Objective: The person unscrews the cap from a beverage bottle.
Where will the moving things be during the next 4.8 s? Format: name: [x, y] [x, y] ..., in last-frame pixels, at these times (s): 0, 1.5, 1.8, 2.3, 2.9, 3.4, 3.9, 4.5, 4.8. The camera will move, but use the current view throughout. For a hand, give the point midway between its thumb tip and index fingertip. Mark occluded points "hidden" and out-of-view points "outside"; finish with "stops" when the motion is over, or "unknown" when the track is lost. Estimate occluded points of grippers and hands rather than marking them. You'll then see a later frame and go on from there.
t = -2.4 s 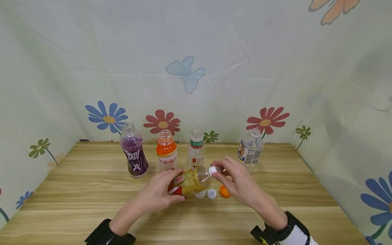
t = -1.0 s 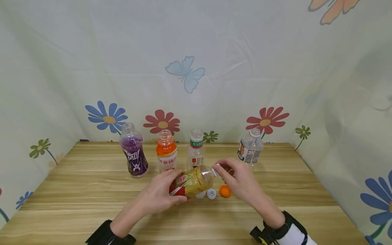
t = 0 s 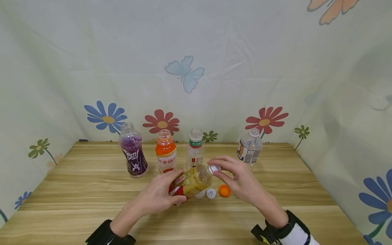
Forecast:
right hand: [213, 168] [216, 164] [216, 164] [217, 161] [216, 165] [217, 166] [218, 163] [216, 168] [216, 169]

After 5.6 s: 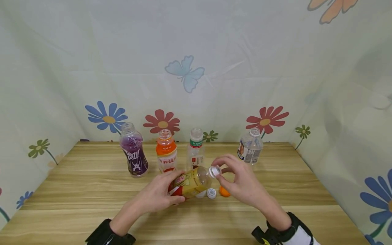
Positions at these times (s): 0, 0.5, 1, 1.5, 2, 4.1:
plastic bottle with yellow and red label: [189, 182] [190, 183] [190, 182] [188, 180] [187, 176] [183, 175]
white bottle cap: [215, 171] [215, 171] [217, 171] [225, 165] [231, 168] hidden
left hand: [188, 183] [188, 182] [188, 182] [187, 182] [186, 179] [184, 176]
right hand: [216, 170] [217, 169] [218, 169] [224, 165] [230, 169] [253, 187]

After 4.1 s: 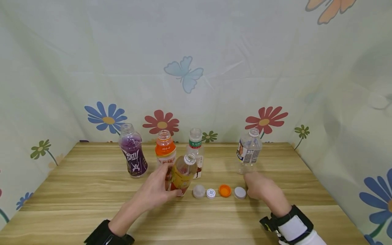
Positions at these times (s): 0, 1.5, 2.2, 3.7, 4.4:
plastic bottle with yellow and red label: [183, 175] [193, 183] [202, 174] [222, 159] [222, 159]
left hand: [183, 177] [196, 185] [190, 178] [188, 178] [187, 179]
right hand: [252, 187] [199, 175] [208, 167] [228, 152] [234, 153]

